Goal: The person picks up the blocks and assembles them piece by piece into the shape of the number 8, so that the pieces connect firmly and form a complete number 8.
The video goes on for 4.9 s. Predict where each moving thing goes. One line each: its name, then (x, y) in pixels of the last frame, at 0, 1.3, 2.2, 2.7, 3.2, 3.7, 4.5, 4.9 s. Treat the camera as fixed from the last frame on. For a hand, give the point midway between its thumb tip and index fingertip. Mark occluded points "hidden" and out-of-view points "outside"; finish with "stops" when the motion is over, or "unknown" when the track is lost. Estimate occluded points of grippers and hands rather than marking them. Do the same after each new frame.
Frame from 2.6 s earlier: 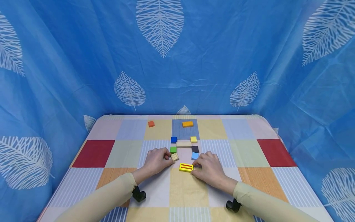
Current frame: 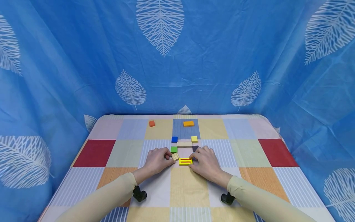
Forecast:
left hand: (174, 160) (175, 162) (175, 162) (175, 162) (175, 162) (171, 152) (163, 141) (164, 142)
right hand: (191, 163) (193, 164) (201, 156) (204, 155) (205, 154) (208, 149) (209, 142) (208, 140)

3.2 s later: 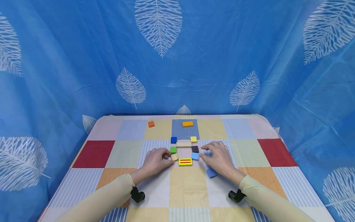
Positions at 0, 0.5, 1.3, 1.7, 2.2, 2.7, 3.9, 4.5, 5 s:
left hand: (173, 160) (168, 150) (162, 140) (162, 140) (165, 140) (167, 138) (171, 139) stops
right hand: (202, 153) (205, 147) (206, 141) (205, 139) (203, 139) (199, 138) (201, 140) (205, 145) (206, 152)

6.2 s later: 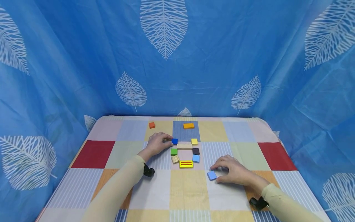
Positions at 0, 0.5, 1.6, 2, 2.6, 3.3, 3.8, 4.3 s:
light blue square block: (212, 176) (212, 176) (212, 176) (212, 176) (212, 161) (202, 138) (197, 134) (194, 134)
right hand: (214, 177) (216, 177) (216, 177) (216, 177) (216, 162) (206, 138) (201, 134) (198, 135)

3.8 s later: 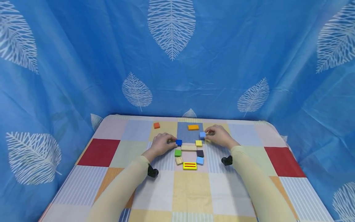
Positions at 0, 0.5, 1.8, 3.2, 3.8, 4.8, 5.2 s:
left hand: (178, 143) (178, 143) (178, 143) (178, 143) (178, 142) (162, 130) (159, 129)

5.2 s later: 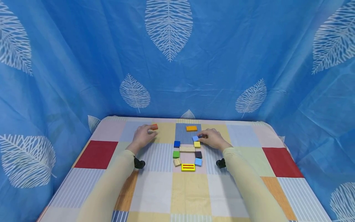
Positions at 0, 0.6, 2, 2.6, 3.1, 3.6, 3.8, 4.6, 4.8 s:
red-orange square block: (155, 126) (155, 126) (155, 126) (155, 126) (156, 126) (156, 127) (156, 127) (160, 129) (162, 130)

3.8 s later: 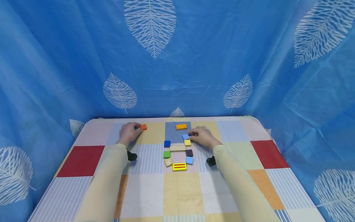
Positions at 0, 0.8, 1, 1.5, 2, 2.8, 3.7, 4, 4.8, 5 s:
red-orange square block: (144, 127) (148, 129) (150, 130) (156, 131) (162, 132) (166, 135) stops
left hand: (141, 129) (146, 130) (149, 131) (156, 131) (161, 132) (165, 135) stops

